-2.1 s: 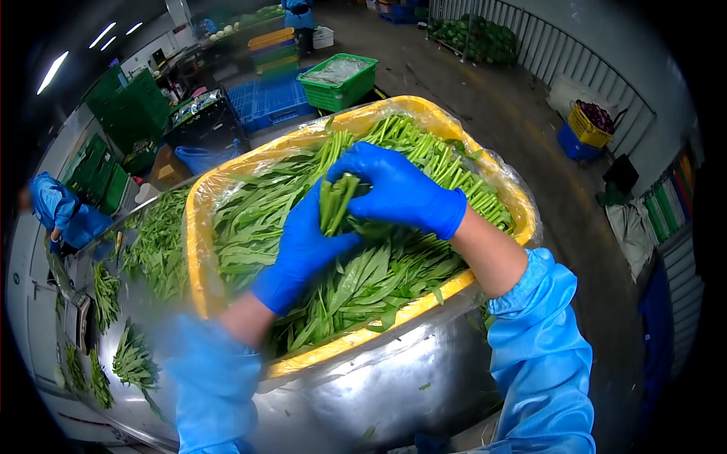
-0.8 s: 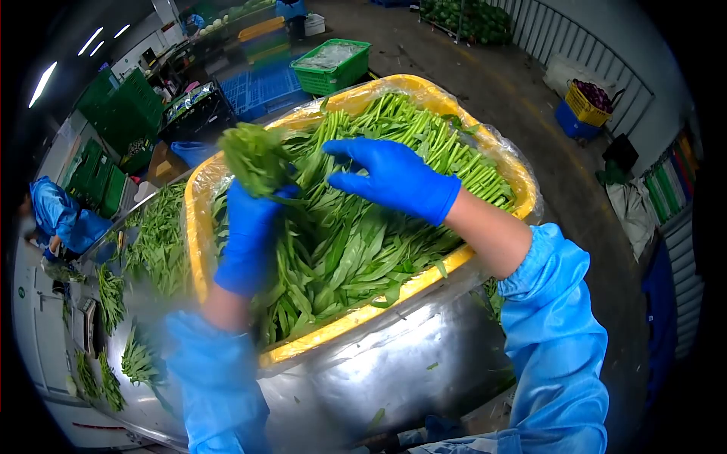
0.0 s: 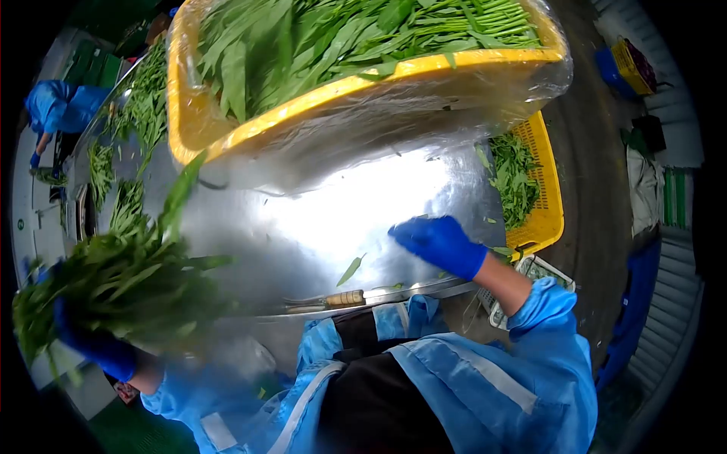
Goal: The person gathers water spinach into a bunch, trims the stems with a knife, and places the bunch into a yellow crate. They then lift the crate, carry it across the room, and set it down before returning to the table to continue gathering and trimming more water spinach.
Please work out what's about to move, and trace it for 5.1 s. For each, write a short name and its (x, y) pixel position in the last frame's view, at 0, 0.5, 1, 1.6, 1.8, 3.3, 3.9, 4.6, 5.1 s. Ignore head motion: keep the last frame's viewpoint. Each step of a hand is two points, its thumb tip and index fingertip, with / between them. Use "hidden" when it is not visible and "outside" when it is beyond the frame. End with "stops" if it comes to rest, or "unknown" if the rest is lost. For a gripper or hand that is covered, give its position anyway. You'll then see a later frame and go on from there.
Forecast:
bunch of water spinach: (125, 284) (208, 255) (195, 262) (211, 244) (212, 244) (222, 268) (235, 285) (251, 278) (244, 267)
wooden-handled knife: (327, 302) (306, 309) (295, 276) (265, 259) (267, 253) (333, 260) stops
left hand: (54, 302)/(47, 274) (264, 263)/(228, 220) (250, 284)/(223, 244) (265, 242)/(239, 209) (265, 240)/(242, 210) (210, 278)/(221, 265) (224, 295)/(237, 286) (232, 292)/(244, 284) (248, 288)/(256, 274)
right hand: (404, 242)/(395, 234) (325, 306)/(325, 299) (318, 286)/(318, 274) (266, 260)/(270, 249) (269, 257)/(273, 247) (226, 276)/(231, 262) (238, 292)/(245, 281) (277, 280)/(279, 277) (254, 279)/(252, 273)

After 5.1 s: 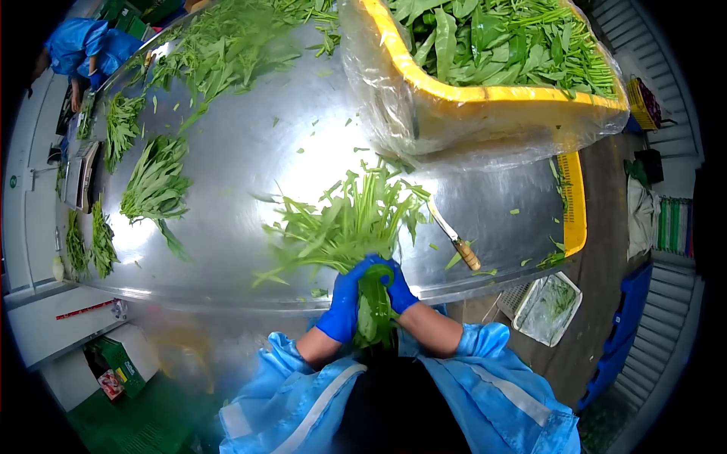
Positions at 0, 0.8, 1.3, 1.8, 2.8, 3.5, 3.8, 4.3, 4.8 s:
bunch of water spinach: (358, 244) (312, 257) (320, 294) (322, 299) (318, 293) (319, 297) (322, 299) (326, 300) (333, 302)
left hand: (369, 268)/(369, 254) (290, 314)/(300, 294) (321, 350)/(322, 326) (313, 349)/(314, 331) (304, 353)/(307, 342) (304, 354)/(307, 343) (310, 356)/(310, 340) (311, 358)/(313, 343) (321, 356)/(323, 333)
right hand: (370, 259)/(362, 252) (314, 325)/(312, 310) (366, 312)/(377, 290) (363, 269)/(372, 271) (407, 280)/(401, 264) (443, 251)/(434, 247) (445, 257)/(432, 255) (449, 232)/(434, 233) (460, 252)/(451, 248)

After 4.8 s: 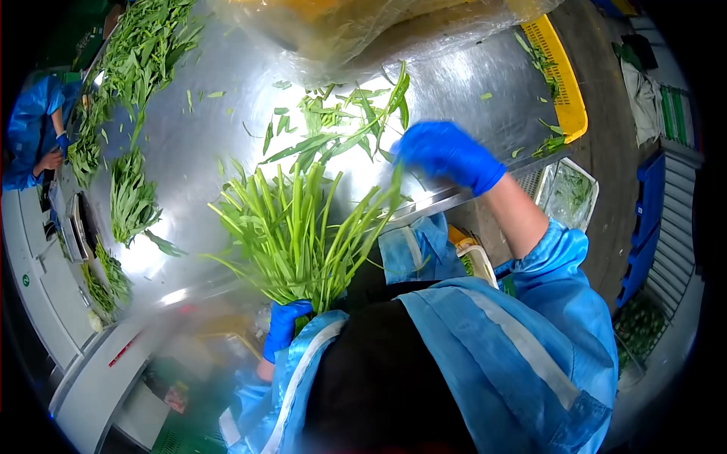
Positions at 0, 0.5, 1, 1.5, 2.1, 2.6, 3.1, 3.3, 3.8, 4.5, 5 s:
bunch of water spinach: (302, 247) (301, 248) (300, 249) (302, 247) (307, 250) (299, 250) (328, 241) (333, 243) (341, 242) (347, 244) (338, 246)
left hand: (304, 307)/(302, 282) (302, 309)/(300, 291) (303, 312)/(301, 289) (304, 310)/(302, 291) (310, 306)/(306, 282) (327, 306)/(312, 273) (335, 306)/(336, 285) (336, 308)/(340, 287) (340, 306)/(346, 285) (342, 306)/(347, 283) (340, 305)/(338, 276)
right hand: (409, 156)/(399, 154) (408, 161)/(403, 164) (395, 178)/(385, 168) (379, 187)/(374, 183) (381, 190)/(375, 188) (335, 244)/(343, 237) (339, 185)/(316, 150) (358, 147)/(333, 112) (399, 115)/(370, 74) (346, 184)/(330, 166) (381, 120)/(364, 111)

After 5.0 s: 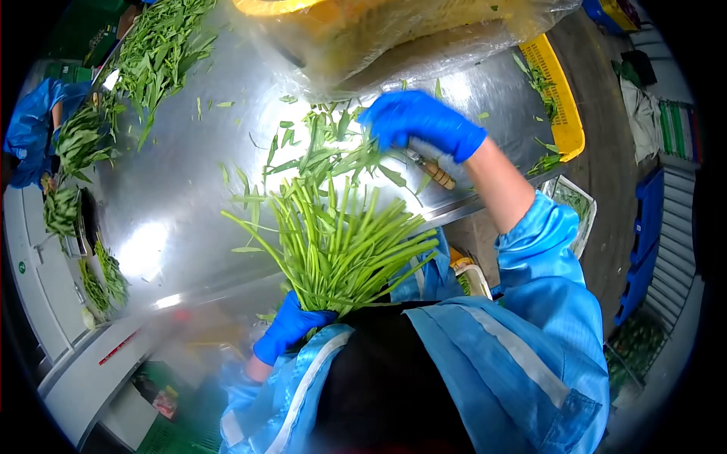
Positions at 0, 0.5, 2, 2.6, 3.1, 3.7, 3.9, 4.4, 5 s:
bunch of water spinach: (335, 255) (318, 254) hidden (316, 261) (336, 257) (340, 257) (342, 261) (347, 258) (349, 261)
left hand: (335, 313)/(334, 285) (326, 314)/(319, 281) unknown
right hand: (380, 135)/(365, 127) (391, 124)/(381, 117) (348, 255)/(339, 252) (368, 143)/(357, 140) (369, 119)/(358, 114) (344, 140)/(342, 144) (333, 186)/(339, 184) (327, 113)/(321, 138) (334, 127)/(322, 121)

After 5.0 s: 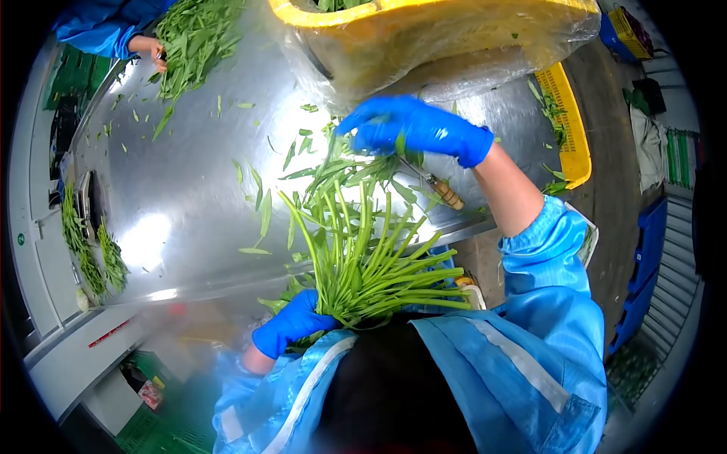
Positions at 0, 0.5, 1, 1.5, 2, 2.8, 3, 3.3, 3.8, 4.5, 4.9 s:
bunch of water spinach: (358, 270) (358, 275) (356, 280) (354, 273) (345, 271) (311, 273) (310, 281) (291, 282) (292, 285) (316, 276) (327, 288)
left hand: (341, 322)/(351, 301) (340, 321)/(351, 300) (338, 323)/(350, 301) (339, 324)/(348, 300) (330, 327)/(336, 300) (304, 321)/(309, 299) (296, 326)/(303, 305) (282, 330)/(285, 301) (286, 331)/(289, 305) (320, 328)/(317, 300) (332, 334)/(325, 309)
right hand: (361, 141)/(348, 134) (328, 199)/(332, 189) (345, 235)/(348, 228) (312, 182)/(317, 196) (325, 128)/(321, 143) (296, 176)/(296, 169) (250, 234)/(242, 227) (268, 155)/(265, 158) (304, 233)/(296, 226) (370, 138)/(344, 143) (362, 261)/(347, 265)

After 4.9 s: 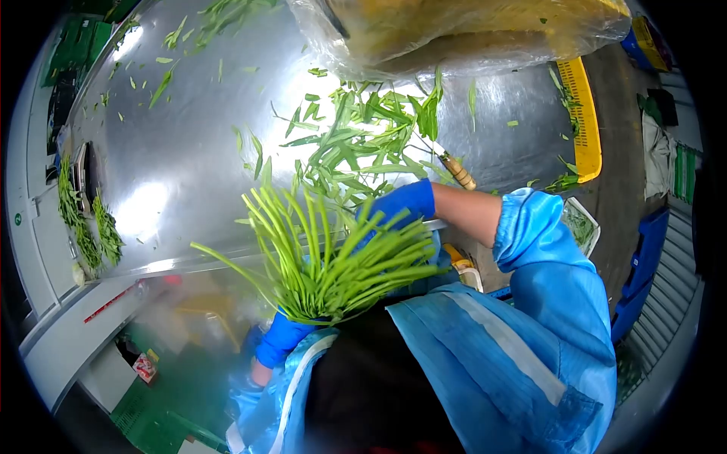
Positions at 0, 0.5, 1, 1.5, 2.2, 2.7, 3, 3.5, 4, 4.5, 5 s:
bunch of water spinach: (327, 267) (300, 258) (304, 282) (311, 288) (305, 292) (226, 166) (168, 169) (207, 200) (198, 202) (198, 104) (204, 179)
left hand: (331, 317)/(324, 289) (290, 316)/(295, 285) (267, 321)/(282, 293) (269, 317)/(288, 287) (268, 311)/(282, 276) (169, 300)/(186, 261) (177, 237)/(200, 214) (211, 244)/(226, 228) (207, 255)/(218, 236) (150, 250)/(158, 231) (219, 208)/(228, 199)
right hand: (367, 240)/(350, 243) (360, 143)/(353, 121) (251, 283)/(258, 242) (349, 302)/(289, 257) (347, 303)/(315, 278) (267, 249)/(260, 223) (190, 246)/(192, 225) (234, 245)/(236, 231) (220, 248)/(222, 228) (223, 165)/(226, 168) (224, 211)/(223, 216)

